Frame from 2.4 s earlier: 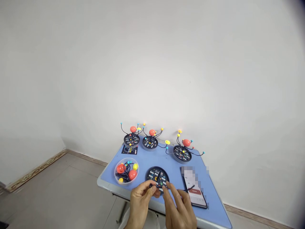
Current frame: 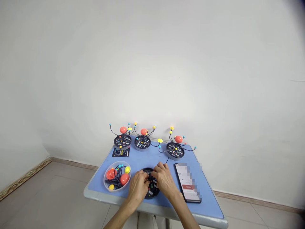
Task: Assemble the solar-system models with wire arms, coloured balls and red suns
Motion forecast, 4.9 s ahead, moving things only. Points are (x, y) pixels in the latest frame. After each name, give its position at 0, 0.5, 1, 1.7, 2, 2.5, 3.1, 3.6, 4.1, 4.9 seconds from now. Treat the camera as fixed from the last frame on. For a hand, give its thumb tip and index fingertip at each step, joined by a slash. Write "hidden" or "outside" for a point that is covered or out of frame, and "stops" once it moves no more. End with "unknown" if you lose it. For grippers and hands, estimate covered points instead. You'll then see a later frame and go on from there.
curved black wire arm with connector: (166, 162) (164, 161) (161, 166) stops
curved black wire arm: hidden hidden hidden hidden (123, 172) (117, 165) (127, 162) (122, 163) (119, 167) (131, 172)
straight black connector sleeve: hidden hidden hidden hidden hidden hidden hidden (114, 158) (115, 159) (122, 182)
left hand: (145, 181)/(148, 183) (145, 180)/(150, 179) (134, 188)/(138, 184) (104, 185)/(109, 184) (105, 183)/(110, 182) (109, 174)/(115, 174) (118, 172)/(122, 175) (113, 160)/(115, 155) (115, 160)/(117, 159) (119, 172)/(120, 179)
right hand: (155, 176)/(152, 178) (156, 174)/(152, 177) (154, 173)/(146, 168) (121, 173)/(120, 175) (127, 169)/(125, 175) (125, 169)/(121, 177) (128, 163)/(124, 170) (125, 165)/(123, 173) (121, 170)/(121, 178) (130, 172)/(125, 174)

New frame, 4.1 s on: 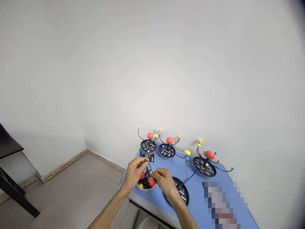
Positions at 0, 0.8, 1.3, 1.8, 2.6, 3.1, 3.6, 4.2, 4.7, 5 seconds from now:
curved black wire arm: (151, 169) (164, 176) (164, 178) (189, 199) (197, 205) (195, 200) (186, 199) (195, 228) (211, 209) (215, 218)
straight black connector sleeve: (147, 161) (156, 183) (156, 193) (160, 196) (164, 200) (164, 197) (163, 194) (181, 208) (185, 204) (179, 206)
left hand: (148, 162)/(149, 161) (154, 173)/(154, 181) (152, 183)/(152, 180) (158, 197)/(159, 191) (159, 203)/(159, 197) unknown
right hand: (152, 172)/(152, 180) (165, 176)/(157, 177) (160, 181)/(154, 184) (184, 201)/(180, 200) (189, 204)/(183, 205) (188, 202)/(182, 201) (193, 213)/(185, 214) (188, 219)/(177, 215) (208, 209)/(200, 207) (214, 217)/(207, 216)

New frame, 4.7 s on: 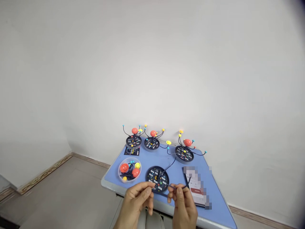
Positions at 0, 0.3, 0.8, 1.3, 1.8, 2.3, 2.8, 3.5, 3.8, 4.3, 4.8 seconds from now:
curved black wire arm: (181, 188) (182, 193) (180, 193) (178, 191) (176, 191) (177, 191) (174, 188) (174, 191) (177, 192) (183, 184) (181, 184)
straight black connector sleeve: (158, 186) (152, 189) (151, 189) (151, 189) (151, 188) (152, 188) (153, 188) (154, 190) (158, 190) (165, 173) (165, 174)
left hand: (152, 186)/(155, 185) (148, 191)/(149, 184) (146, 190)/(147, 183) (147, 191)/(148, 184) (147, 189)/(147, 183) (148, 190)/(148, 184) (150, 190)/(151, 185) (147, 186)/(148, 185) (151, 184)/(153, 184) (160, 170)/(162, 164) (160, 169)/(164, 169)
right hand: (178, 188)/(174, 187) (180, 192)/(176, 194) (180, 192)/(175, 195) (177, 190)/(172, 193) (176, 191)/(171, 193) (177, 190)/(171, 192) (173, 187)/(169, 189) (169, 187)/(165, 190) (171, 188)/(168, 191) (176, 177)/(174, 180) (175, 177)/(173, 180)

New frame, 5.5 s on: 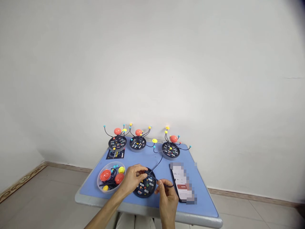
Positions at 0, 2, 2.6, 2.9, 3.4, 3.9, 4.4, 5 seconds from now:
curved black wire arm: hidden hidden hidden hidden (112, 166) (126, 174) (134, 174) (132, 176)
straight black connector sleeve: hidden hidden hidden hidden hidden hidden (112, 170) (114, 184)
left hand: (147, 174)/(150, 172) (97, 175)/(102, 179) (90, 185)/(95, 189) (93, 186)/(97, 191) (99, 182)/(104, 187) (112, 182)/(115, 185) (114, 167)/(114, 169) (112, 172)/(116, 170)
right hand: (160, 179)/(159, 182) (118, 181)/(114, 187) (114, 172)/(117, 171) (111, 170)/(115, 169) (112, 168)/(114, 174) (123, 179)/(126, 184) (130, 180)/(132, 184) (129, 182)/(130, 186)

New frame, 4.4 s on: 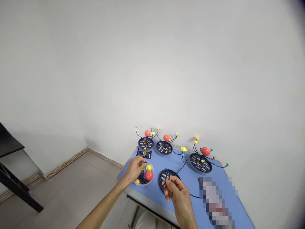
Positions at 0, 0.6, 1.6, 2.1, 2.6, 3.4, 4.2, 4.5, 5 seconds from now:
curved black wire arm: (168, 175) (167, 176) (176, 178) (184, 184) (185, 192) (182, 194) (180, 194) (178, 201) (187, 189)
straight black connector sleeve: (144, 166) (152, 178) (155, 182) (155, 181) (156, 186) (158, 188) (160, 190) (160, 195) (175, 211)
left hand: (147, 164)/(146, 166) (151, 167)/(152, 167) (149, 177)/(149, 174) (154, 183)/(153, 179) (152, 184)/(152, 180) (153, 185)/(152, 181) (157, 188)/(155, 185) (156, 191)/(155, 188) (171, 207)/(173, 214)
right hand: (166, 179)/(166, 184) (166, 180)/(165, 185) (175, 181)/(174, 185) (180, 186)/(179, 186) (183, 193)/(181, 193) (181, 193)/(177, 196) (176, 193)/(173, 196) (175, 197)/(172, 200) (184, 193)/(180, 197)

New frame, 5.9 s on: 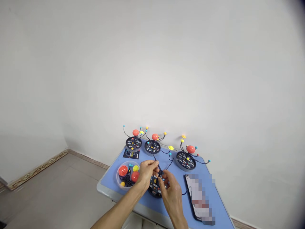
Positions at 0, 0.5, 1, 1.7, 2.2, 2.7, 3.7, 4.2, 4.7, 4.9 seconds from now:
curved black wire arm: (155, 159) (154, 160) (152, 161) (152, 163) (148, 161) stops
straight black connector sleeve: (160, 171) (159, 171) (158, 172) (156, 175) (154, 173) (154, 173) hidden hidden hidden hidden
short curved black wire arm: hidden hidden hidden hidden hidden hidden (133, 165) (138, 165) (138, 169) (139, 170)
left hand: (162, 160)/(158, 167) (161, 161)/(158, 167) (161, 165)/(157, 171) (158, 173)/(156, 171) (130, 175)/(131, 173) (117, 172)/(122, 170) (120, 175)/(124, 177) (123, 176)/(127, 181) (121, 176)/(123, 182) (121, 175)/(124, 180)
right hand: (160, 176)/(160, 172) (160, 172)/(158, 174) (161, 176)/(158, 180) (162, 179)/(159, 182) (162, 179)/(162, 179) (136, 174)/(133, 179) (139, 167)/(136, 170) (144, 170)/(140, 172) (144, 172)/(141, 176) (145, 173)/(141, 176)

